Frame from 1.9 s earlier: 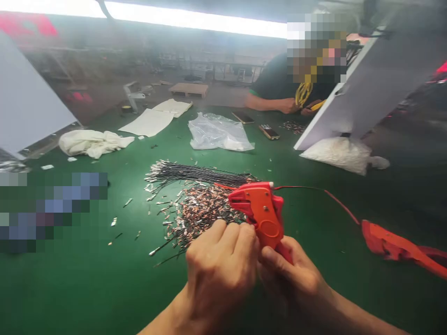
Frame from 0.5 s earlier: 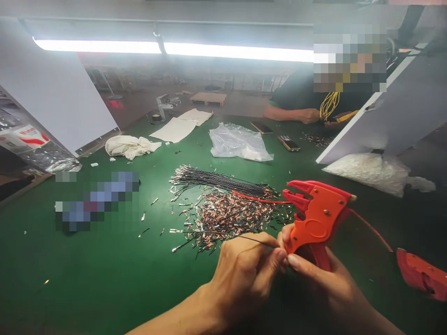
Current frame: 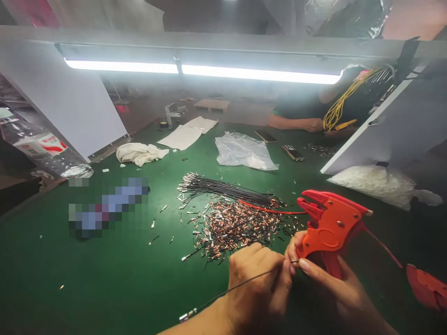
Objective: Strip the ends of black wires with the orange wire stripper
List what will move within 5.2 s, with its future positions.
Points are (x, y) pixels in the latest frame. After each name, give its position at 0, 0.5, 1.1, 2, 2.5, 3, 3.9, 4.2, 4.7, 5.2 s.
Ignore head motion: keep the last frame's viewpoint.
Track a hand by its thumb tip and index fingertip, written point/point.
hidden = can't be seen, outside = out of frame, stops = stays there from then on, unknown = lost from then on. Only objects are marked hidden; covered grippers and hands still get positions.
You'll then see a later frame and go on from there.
orange wire stripper: (330, 233) (310, 224) (311, 224) (319, 222) (320, 240) (334, 226) (329, 229) (324, 232) (307, 245) (301, 251)
black wire with metal terminal: (241, 283) (250, 278) (259, 273) (241, 203) (230, 210) (218, 235) (216, 224) (216, 228) (210, 200) (220, 200)
left hand: (286, 264)/(290, 275) (274, 255)/(273, 271) (272, 255)/(276, 266) (277, 214)/(276, 227) (264, 219)/(263, 228) (263, 239)/(266, 245) (248, 230)/(256, 236) (254, 232)/(258, 236) (238, 198)/(238, 206) (243, 200)/(243, 209)
right hand: (303, 256)/(298, 252) (288, 247)/(285, 242) (289, 248)/(286, 238) (305, 250)/(295, 238) (307, 285)/(286, 254) (310, 261)/(300, 233) (319, 268)/(295, 240) (314, 270)/(290, 243) (311, 292)/(281, 259) (307, 303)/(279, 268)

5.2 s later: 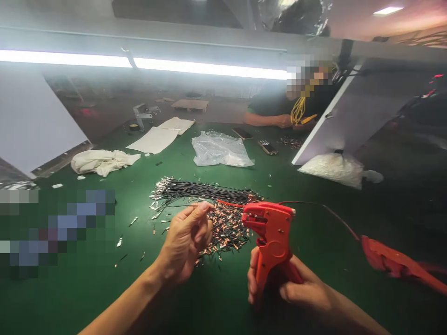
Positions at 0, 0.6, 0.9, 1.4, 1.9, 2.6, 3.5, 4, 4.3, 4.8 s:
orange wire stripper: (274, 246) (272, 253) (268, 253) (270, 254) (268, 256) (267, 263) stops
black wire with metal terminal: (189, 206) (197, 210) (196, 215) (197, 212) (201, 211) (204, 210) (201, 214) (204, 215) (206, 210) (206, 211)
left hand: (213, 203)/(215, 212) (222, 210)/(223, 220) (222, 214)/(225, 224) (222, 213)/(225, 225) (224, 214)/(215, 233) (229, 213)/(221, 228) (227, 217)/(218, 235) (230, 217)/(222, 235) (231, 215)/(220, 231) (230, 215)/(218, 232)
right hand: (281, 299)/(254, 268) (277, 309)/(255, 282) (274, 298)/(251, 284) (274, 304)/(252, 289) (283, 313)/(252, 283) (285, 320)/(257, 295) (274, 309)/(260, 298) (280, 313)/(271, 303) (284, 309)/(267, 291) (288, 313)/(268, 294)

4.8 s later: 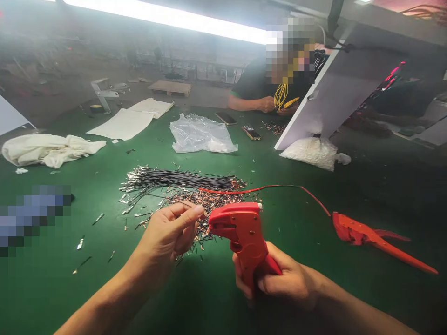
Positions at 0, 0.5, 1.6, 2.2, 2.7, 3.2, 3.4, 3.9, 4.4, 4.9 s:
orange wire stripper: (250, 248) (253, 240) (258, 219) (261, 217) (261, 218) (262, 221) (268, 220) (264, 220) (250, 235) (253, 236)
black wire with metal terminal: (179, 202) (178, 204) (162, 205) (178, 215) hidden hidden hidden (184, 231) (153, 257) (165, 250)
left hand: (207, 205)/(195, 224) (207, 206)/(189, 227) (209, 213)/(206, 220) (219, 216)/(218, 235) unknown
right hand: (267, 297)/(247, 281) (269, 295)/(246, 278) (266, 266)/(231, 235) (271, 262)/(234, 222) (270, 262)/(233, 224) (271, 269)/(234, 235) (278, 271)/(237, 236) (286, 273)/(234, 234) (275, 278)/(229, 273) (274, 278)/(236, 276)

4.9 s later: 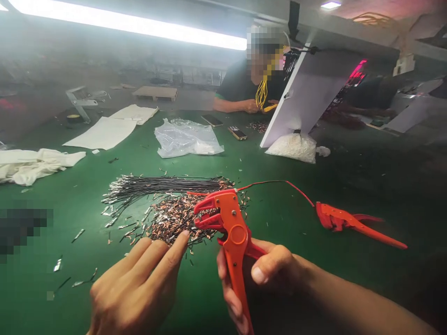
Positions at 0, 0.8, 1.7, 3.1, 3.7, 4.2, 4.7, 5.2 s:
orange wire stripper: (237, 234) (233, 241) (236, 242) (234, 256) (233, 258) (233, 255) (233, 258) (232, 260)
black wire with metal terminal: (147, 261) (167, 263) (171, 264) (91, 273) (89, 266) (117, 270) (105, 274) (109, 283)
left hand: (172, 248)/(188, 234) (184, 261)/(193, 253) (179, 269)/(195, 254) (149, 253)/(171, 244) (152, 245)/(170, 244) (161, 258)/(177, 244) (156, 251)/(176, 252) (156, 255)/(180, 255)
right hand: (257, 274)/(221, 277) (251, 283)/(220, 284) (253, 278)/(229, 285) (243, 301)/(224, 286) (239, 306)/(221, 288) (240, 301)/(225, 287) (242, 310)/(230, 304) (240, 314)/(231, 306)

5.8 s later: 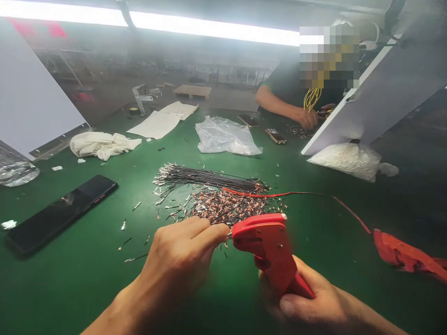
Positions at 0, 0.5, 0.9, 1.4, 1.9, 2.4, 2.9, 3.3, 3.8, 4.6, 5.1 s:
orange wire stripper: (279, 262) (277, 250) (281, 240) (293, 216) (293, 215) (288, 224) (293, 199) (292, 197) (279, 217) (275, 221) (284, 228)
black wire with metal terminal: (178, 246) (178, 241) (178, 231) (185, 237) (221, 256) (223, 261) (221, 260) (220, 255) (200, 243) (213, 246) (222, 248)
left hand: (216, 233)/(229, 236) (211, 228)/(218, 231) (204, 225)/(220, 222) (217, 237)/(228, 234) (241, 258)/(248, 257) (246, 266)/(252, 264) (236, 263)/(245, 269) (234, 258)/(245, 257) (218, 239)/(230, 234) (268, 303)/(278, 313) (234, 256)/(249, 257)
right hand: (284, 314)/(279, 307) (277, 276)/(276, 283) (292, 280)/(267, 273) (282, 248)/(272, 235) (278, 250)/(271, 233) (270, 249)/(269, 243) (278, 219)/(276, 209) (272, 218)/(274, 207) (292, 264)/(263, 242) (297, 292)/(257, 243) (312, 302)/(268, 259)

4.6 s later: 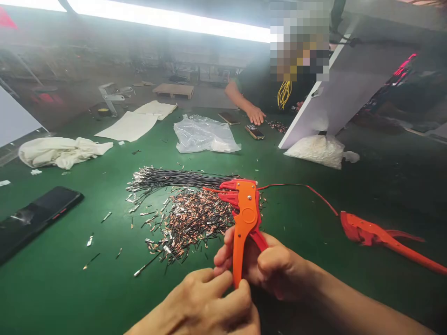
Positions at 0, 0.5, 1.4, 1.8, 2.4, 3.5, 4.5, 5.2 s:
orange wire stripper: (247, 217) (256, 223) (249, 234) (246, 230) (242, 235) (236, 237) (253, 243) (249, 246)
black wire with metal terminal: (182, 252) (191, 253) (197, 252) (194, 250) (186, 245) (192, 253) (162, 240) (145, 248)
left hand: (243, 301)/(253, 308) (205, 258)/(220, 258) (212, 248)/(219, 247) (212, 248)/(219, 249) (202, 246)/(207, 263) (213, 251)/(223, 241) (183, 231)/(193, 222) (188, 233)/(194, 224)
right hand: (268, 284)/(230, 242) (280, 293)/(239, 257) (265, 269)/(249, 284) (254, 239)/(246, 273) (250, 240)/(242, 276) (249, 276)/(228, 273) (271, 287)/(244, 287) (266, 293)/(238, 289)

